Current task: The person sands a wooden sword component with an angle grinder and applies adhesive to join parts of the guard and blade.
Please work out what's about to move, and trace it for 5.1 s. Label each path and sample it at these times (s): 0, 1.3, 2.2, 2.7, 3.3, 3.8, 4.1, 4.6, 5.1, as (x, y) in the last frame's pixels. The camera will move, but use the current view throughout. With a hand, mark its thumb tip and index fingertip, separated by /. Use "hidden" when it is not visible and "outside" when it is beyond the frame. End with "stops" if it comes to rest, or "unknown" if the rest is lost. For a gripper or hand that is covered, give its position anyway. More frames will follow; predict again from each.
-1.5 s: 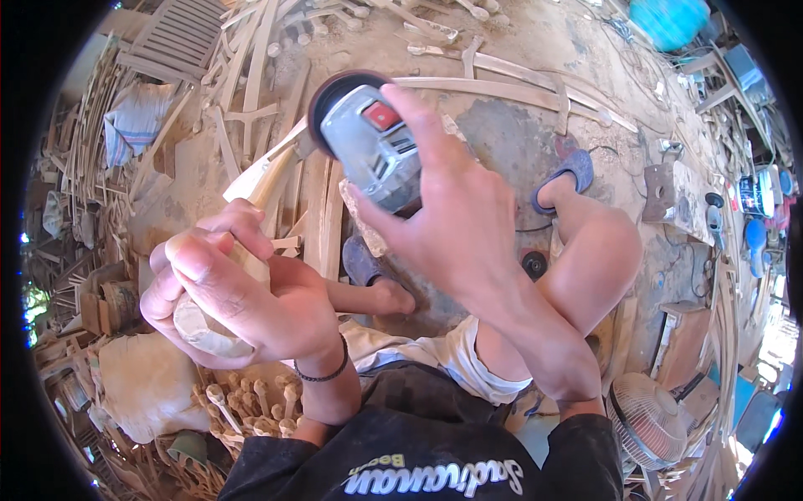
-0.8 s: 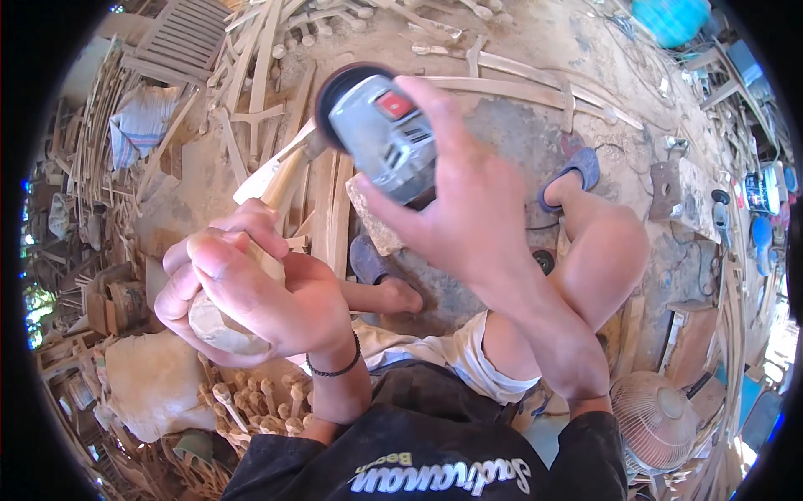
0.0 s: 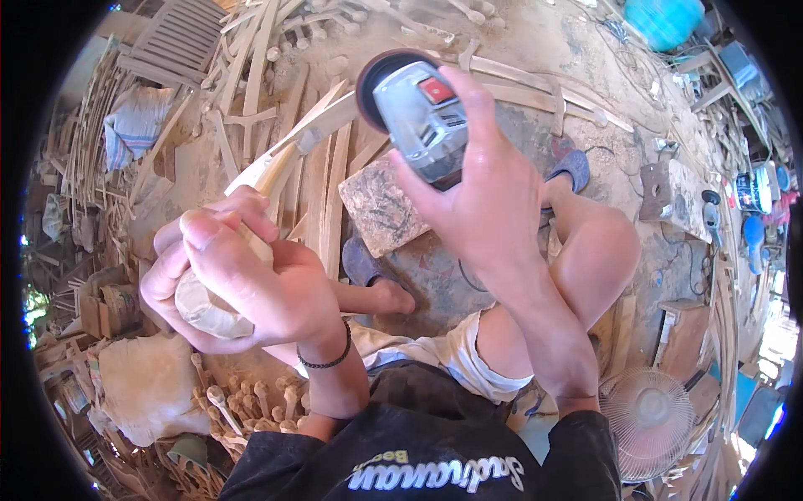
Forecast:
wooden sword: (289, 153) (268, 157) (287, 155) (288, 163) (320, 159) (316, 157) (296, 149) (261, 151) (280, 163)
angle grinder: (424, 125) (416, 124) (443, 124) (373, 161) (371, 157) (373, 151) (377, 165) (455, 122) (362, 153)
left hand: (184, 224)/(193, 239) (195, 209)/(184, 225) (272, 244)/(198, 225) (328, 401)/(218, 228) (380, 398)/(281, 218) (350, 383)/(255, 226) (261, 390)/(203, 223) (241, 245)/(159, 199) (294, 292)/(192, 215)
right hand: (404, 162)/(446, 82) (393, 157)/(441, 76) (414, 160)/(465, 77) (368, 207)/(392, 107) (378, 211)/(385, 103) (371, 203)/(390, 98) (379, 206)/(400, 106) (419, 156)/(482, 66) (358, 197)/(378, 96)

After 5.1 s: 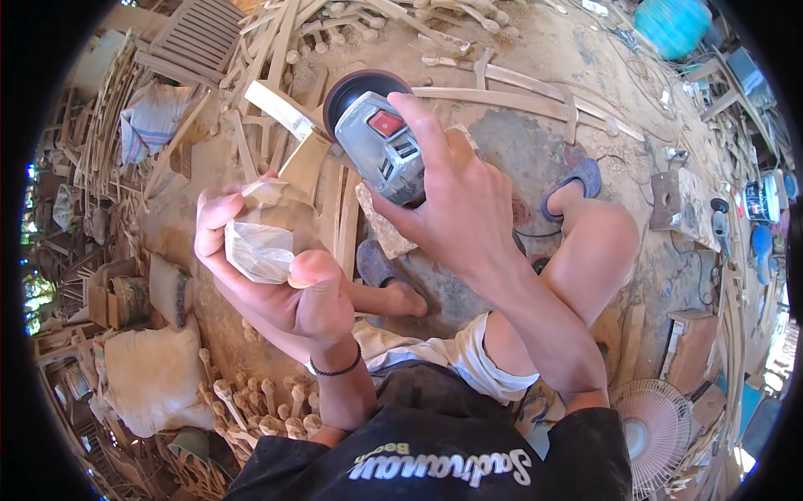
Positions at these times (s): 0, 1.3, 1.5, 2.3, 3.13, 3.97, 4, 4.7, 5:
wooden sword: (311, 150) (341, 147) (327, 151) (379, 184) (309, 221) (303, 236) stops
angle grinder: (383, 150) (396, 155) (431, 165) (563, 196) (533, 227) (418, 237) (419, 236) (420, 236) (471, 232)
left hand: (321, 266)/(220, 197) (400, 266)/(277, 190) (375, 274)/(260, 212) (407, 251)/(395, 249) (268, 190)/(275, 199) (253, 224)/(244, 238) (253, 224)/(243, 238) (253, 224)/(246, 236) (246, 220)/(249, 229)
right hand: (377, 193)/(400, 98) (400, 198)/(408, 108) (421, 204)/(444, 116) (532, 195)/(585, 155) (506, 222)/(552, 195) (398, 244)/(431, 207) (398, 244)/(431, 207) (404, 246)/(435, 211) (449, 233)/(487, 208)

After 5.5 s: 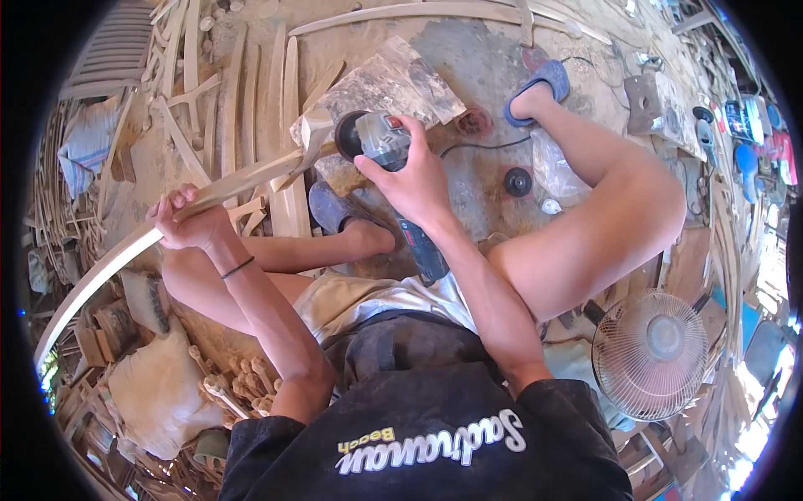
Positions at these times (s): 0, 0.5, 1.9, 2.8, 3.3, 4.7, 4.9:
wooden sword: (226, 188) (229, 185) (214, 183) (182, 182) outside outside outside
angle grinder: (390, 152) (408, 152) (419, 144) (436, 147) (468, 121) (417, 136) (416, 132)
left hand: (162, 204)/(164, 209) (158, 208)/(157, 204) (95, 240)/(124, 213) (94, 204)/(105, 222) (267, 28)/outside outside outside
right hand: (360, 162)/(398, 122) (380, 161)/(417, 122) (392, 151)/(430, 119) (408, 151)/(451, 122) (456, 158)/(474, 76) (409, 179)/(414, 91) (408, 174)/(412, 84)

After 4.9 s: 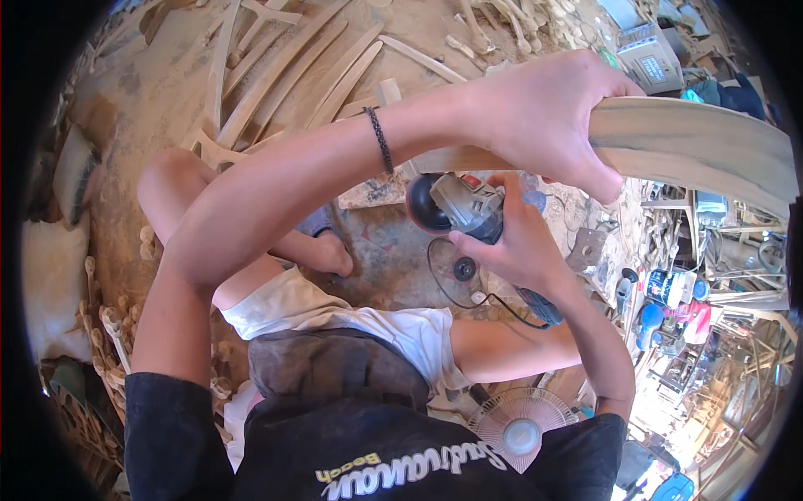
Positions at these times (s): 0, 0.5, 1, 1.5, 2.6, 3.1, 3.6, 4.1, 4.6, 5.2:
wooden sword: (605, 134) (597, 116) (593, 90) (586, 85) (563, 113) (575, 134) (577, 121) (581, 114) (574, 105) (583, 106)
angle grinder: (479, 215) (488, 206) (497, 218) (489, 203) (479, 213) (503, 200) (482, 209) (483, 200) stops
left hand: (605, 193)/(629, 141) (609, 165)/(624, 114) (611, 156)/(627, 100) (596, 126)/(594, 88) (569, 169)/(589, 135) (578, 182)/(615, 141) (582, 173)/(615, 125) (583, 166)/(610, 123) (580, 159)/(597, 120) (592, 159)/(603, 118)
right hand: (460, 240)/(494, 182) (469, 227)/(508, 175) (483, 241)/(519, 188) (476, 225)/(512, 176) (462, 240)/(498, 174) (481, 223)/(501, 168) (463, 240)/(496, 171) (467, 229)/(500, 164) stops

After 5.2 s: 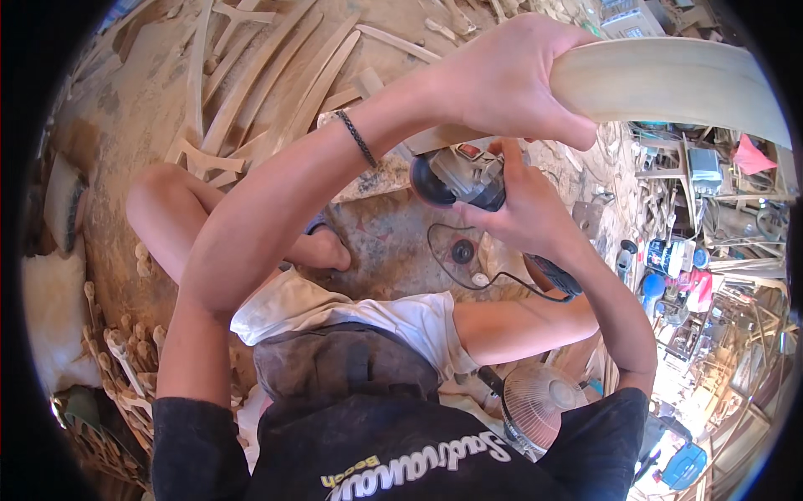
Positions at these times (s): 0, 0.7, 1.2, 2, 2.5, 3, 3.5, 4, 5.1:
wooden sword: (572, 81) (545, 45) (533, 19) outside (509, 48) (498, 42) (500, 43) (496, 40) (498, 30)
angle grinder: (479, 183) (488, 181) (527, 201) (497, 198) (459, 170) (454, 159) (464, 159) (461, 145) (465, 136)
left hand: (585, 136)/(593, 93) (578, 106)/(593, 55) (569, 82)/(581, 28) (481, 40)/(463, 41) (561, 75)/(536, 62) (550, 65)/(534, 51) (549, 66)/(532, 53) (547, 60)/(526, 50) (547, 53)/(531, 44)
right hand: (463, 208)/(493, 144) (476, 207)/(510, 153) (511, 226)/(544, 172) (489, 231)/(528, 176) (451, 200)/(483, 142) (442, 185)/(471, 125) (452, 185)/(485, 125) (452, 171)/(486, 115) (456, 164)/(493, 112)

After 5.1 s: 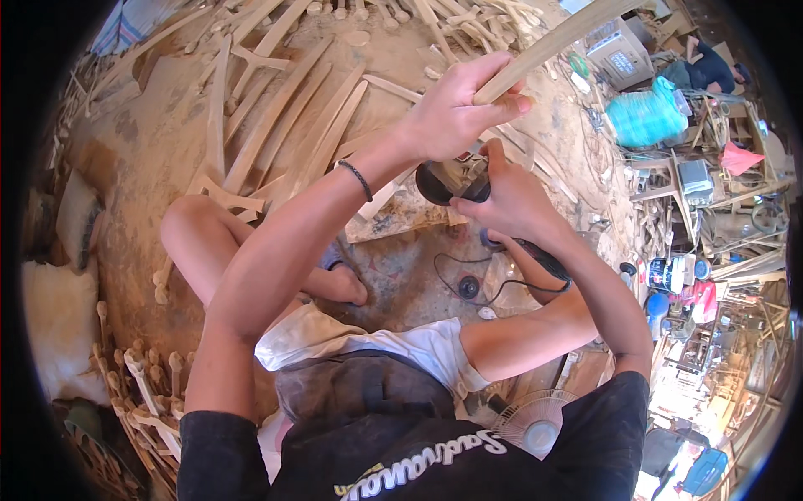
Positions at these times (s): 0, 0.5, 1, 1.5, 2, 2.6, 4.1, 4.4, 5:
wooden sword: (489, 90) (487, 88) (482, 80) (478, 98) (500, 116) (502, 113) (489, 92) (491, 93) (461, 99)
angle grinder: (467, 179) (456, 190) (476, 180) (480, 215) (457, 210) (466, 202) (488, 181) (472, 174) (538, 192)
left hand: (528, 106)/(516, 99) (528, 102)/(516, 93) (512, 88)/(516, 81) (520, 110)/(515, 102) (536, 128)/(525, 119) (536, 126)/(526, 116) (530, 110)/(519, 111) (529, 118)/(522, 118) (489, 101)/(489, 116)
right hand: (461, 204)/(489, 157) (450, 215)/(473, 164) (468, 210)/(498, 160) (471, 243)/(498, 189) (449, 232)/(469, 175) (460, 222)/(483, 170) (476, 207)/(511, 165) (464, 202)/(499, 163) (518, 200)/(557, 182)

